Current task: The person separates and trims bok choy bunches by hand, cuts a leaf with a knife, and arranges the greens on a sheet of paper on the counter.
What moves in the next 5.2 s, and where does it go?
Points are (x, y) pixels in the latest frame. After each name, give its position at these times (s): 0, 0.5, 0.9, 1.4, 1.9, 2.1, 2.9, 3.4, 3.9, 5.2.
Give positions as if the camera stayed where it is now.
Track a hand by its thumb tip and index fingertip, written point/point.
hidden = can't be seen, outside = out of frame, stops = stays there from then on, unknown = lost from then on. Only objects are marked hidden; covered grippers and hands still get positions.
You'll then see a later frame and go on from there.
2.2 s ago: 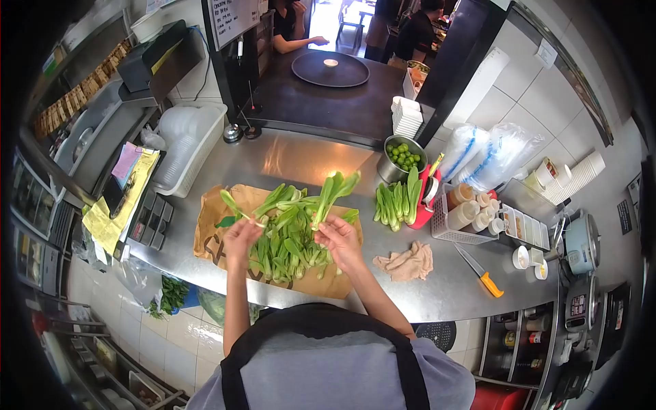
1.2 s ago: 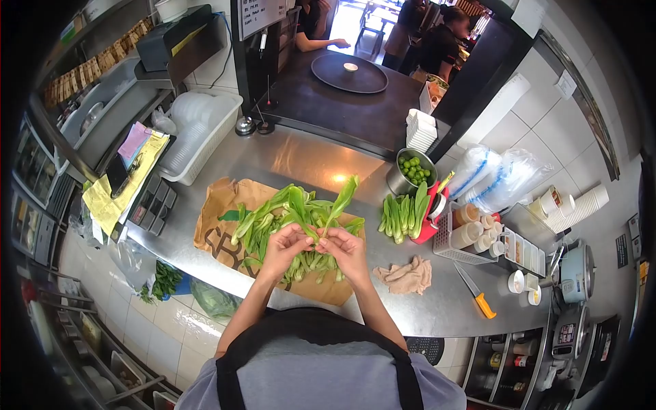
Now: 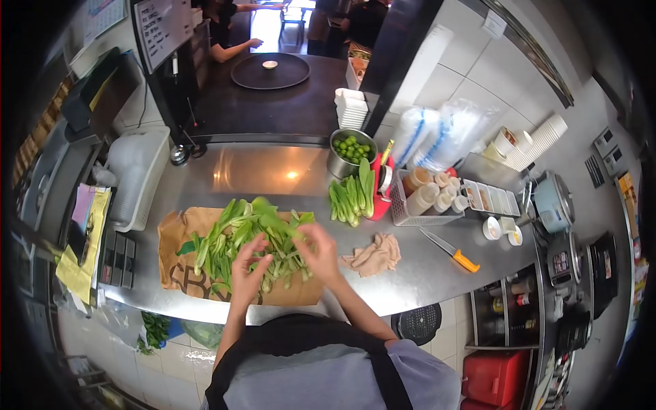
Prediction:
bok choy bunch: (275, 220) (351, 192) (338, 201) (338, 201) (338, 201) (338, 201) (338, 201) (338, 201) hidden hidden
bok choy bunch: hidden (214, 258) (214, 258) (209, 267) (230, 252) (234, 249) (214, 246) (204, 250) (244, 246) (347, 193)
left hand: (271, 258)/(266, 242) (216, 272)/(209, 259) (235, 288)/(223, 287) (210, 292)/(212, 289) (240, 270)/(242, 260) (240, 271)/(244, 259) (228, 267)/(229, 256) (214, 260)/(215, 253) (257, 263)/(256, 252) (236, 289)/(226, 288)
right hand: (298, 241)/(301, 231) (354, 204)/(366, 192) (321, 221)/(329, 203) (285, 250)/(285, 239) (252, 274)/(252, 264) (254, 274)/(254, 263) (264, 270)/(263, 266) (271, 277)/(268, 275) (267, 269)/(266, 251) (271, 265)/(267, 255)

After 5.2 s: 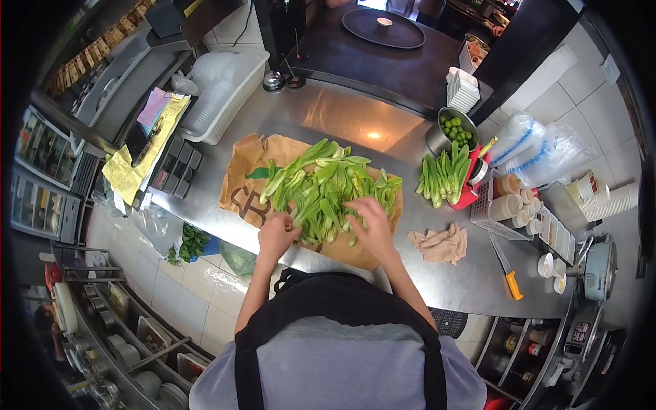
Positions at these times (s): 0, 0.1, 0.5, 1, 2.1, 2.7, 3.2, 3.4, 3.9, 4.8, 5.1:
bok choy bunch: (306, 207) (302, 204) (306, 184) (339, 187) (294, 184) (343, 197) (461, 168) stops
left hand: (300, 230)/(290, 226) (288, 223)/(281, 217) (283, 211)/(286, 209) (319, 219)/(320, 207) (310, 209)/(311, 203) (340, 220)/(340, 206) (278, 207)/(275, 197) (284, 211)/(282, 201) (294, 189)/(292, 177) (284, 186)/(283, 184) (280, 187)/(278, 184)
right hand: (351, 219)/(350, 206) (330, 230)/(325, 219) (310, 219)/(305, 206) (329, 216)/(327, 207) (350, 215)/(348, 209) (359, 218)/(364, 210) (458, 190)/(465, 187) (452, 192)/(460, 187) (440, 191)/(447, 184) (422, 190)/(428, 181) (411, 192)/(415, 183)

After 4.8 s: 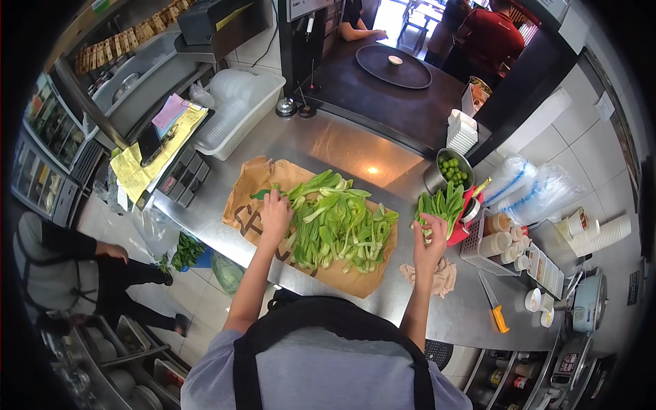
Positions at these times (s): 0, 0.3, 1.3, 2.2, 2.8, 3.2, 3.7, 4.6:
bok choy bunch: (296, 192) (293, 204) (318, 212) (315, 213) (300, 221) (324, 225) (457, 205) (452, 207)
bok choy bunch: hidden hidden hidden hidden hidden hidden (331, 184) (316, 180)
left hand: (288, 210)/(286, 207) (284, 210)/(283, 207) (328, 238)/(328, 229) (328, 236)/(325, 236) (311, 237)/(315, 223) (329, 245)/(332, 233) (302, 238)/(303, 227) (302, 184)/(301, 181)
right hand: (417, 224)/(423, 216) (407, 226)/(412, 218) (340, 237)/(340, 226) (347, 234)/(344, 232) (352, 248)/(354, 235) (345, 245)/(347, 232) (456, 225)/(464, 220) (442, 229)/(447, 220)

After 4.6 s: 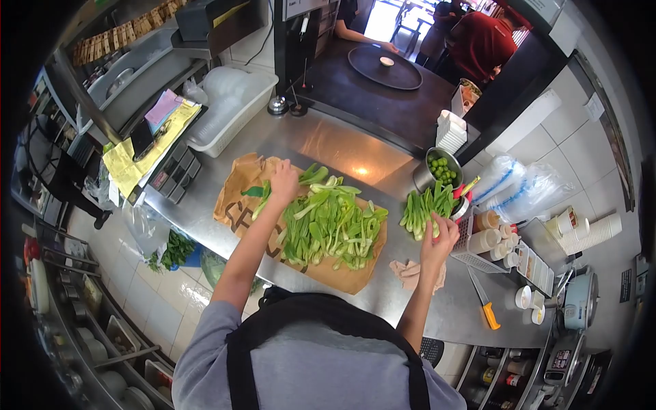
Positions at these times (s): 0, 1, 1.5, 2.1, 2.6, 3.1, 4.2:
bok choy bunch: (306, 176) (333, 191) (341, 190) (372, 206) (381, 204) (429, 193) (414, 208)
broad bok choy leaf: hidden hidden hidden (286, 229) (291, 239) (278, 212) hidden
left hand: (293, 181)/(292, 178) (324, 213)/(327, 200) (330, 229)/(330, 213) (329, 225)/(324, 217) (329, 226)/(330, 220) (283, 233)/(273, 213) (296, 263)/(297, 254)
right hand: (431, 224)/(436, 215) (335, 225)/(330, 216) (338, 229)/(335, 215) (357, 222)/(348, 207) (368, 227)/(355, 209) (410, 221)/(412, 216) (355, 235)/(357, 224)

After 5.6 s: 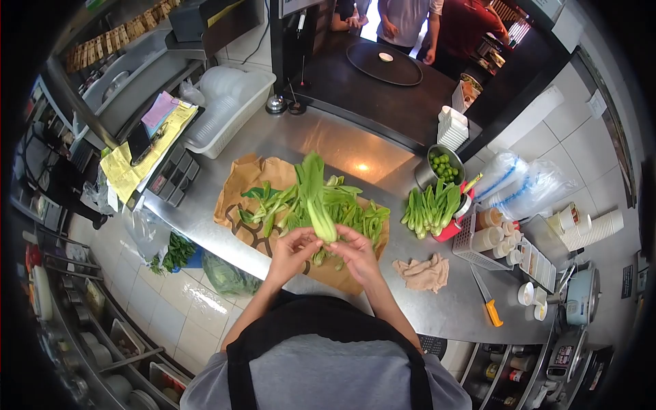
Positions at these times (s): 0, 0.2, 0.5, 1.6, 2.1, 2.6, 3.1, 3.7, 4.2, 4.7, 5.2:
large bok choy bunch: (317, 200) (308, 198) (321, 194) (311, 197) (260, 218) (289, 207) (410, 197) (409, 203) stops
small bok choy bunch: hidden hidden hidden hidden hidden hidden (302, 230) (299, 226) (278, 201) (320, 212) (324, 213)
left hand: (319, 245)/(318, 235) (316, 240)/(315, 232) (314, 240)/(309, 228) (318, 239)/(316, 225) (295, 230)/(293, 221) (298, 244)/(296, 234) (292, 217)/(295, 208) (292, 244)/(288, 238) (249, 211)/(250, 209) (310, 239)/(310, 232) (311, 238)/(309, 230)
right hand: (333, 243)/(331, 226) (325, 244)/(325, 226) (324, 238)/(322, 228) (326, 238)/(326, 229) (321, 223)/(313, 216) (310, 239)/(313, 222) (408, 217)/(412, 211) (376, 229)/(381, 218) (354, 228)/(355, 217) (316, 236)/(319, 235) (321, 234)/(321, 234)

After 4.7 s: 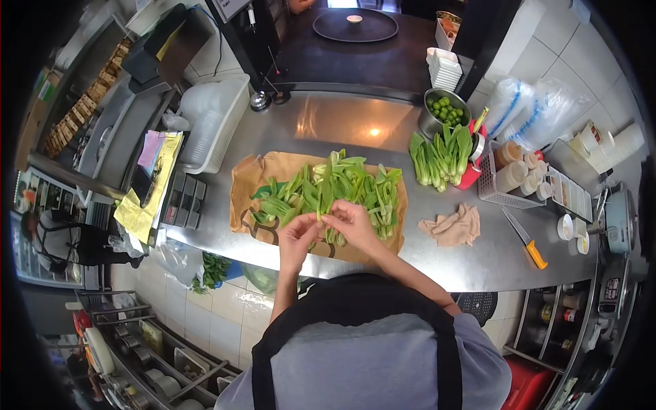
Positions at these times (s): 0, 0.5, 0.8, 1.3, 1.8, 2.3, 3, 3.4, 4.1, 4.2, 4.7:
small bok choy bunch: (319, 195) (323, 194) (323, 191) (403, 153) (427, 155) (427, 161) stops
bok choy bunch: hidden hidden hidden (317, 207) (317, 207) (312, 213) (286, 200) (290, 207) (280, 213) (293, 211) (443, 145)
left hand: (318, 224)/(318, 217) (319, 222)/(315, 215) (318, 220)/(313, 215) (293, 209)/(289, 205) (286, 223)/(284, 216) (299, 238)/(291, 229) (303, 225)/(300, 217) (311, 225)/(307, 220) (300, 224)/(293, 208) (311, 223)/(308, 209) (307, 224)/(305, 214)
right hand: (324, 219)/(326, 217) (327, 216)/(328, 216) (329, 213)/(326, 212) (389, 173)/(388, 171) (421, 168)/(431, 160) (361, 204)/(364, 196) (311, 221)/(308, 214) (320, 221)/(317, 217) (324, 219)/(324, 203) (321, 227)/(320, 212) (438, 166)/(440, 159)

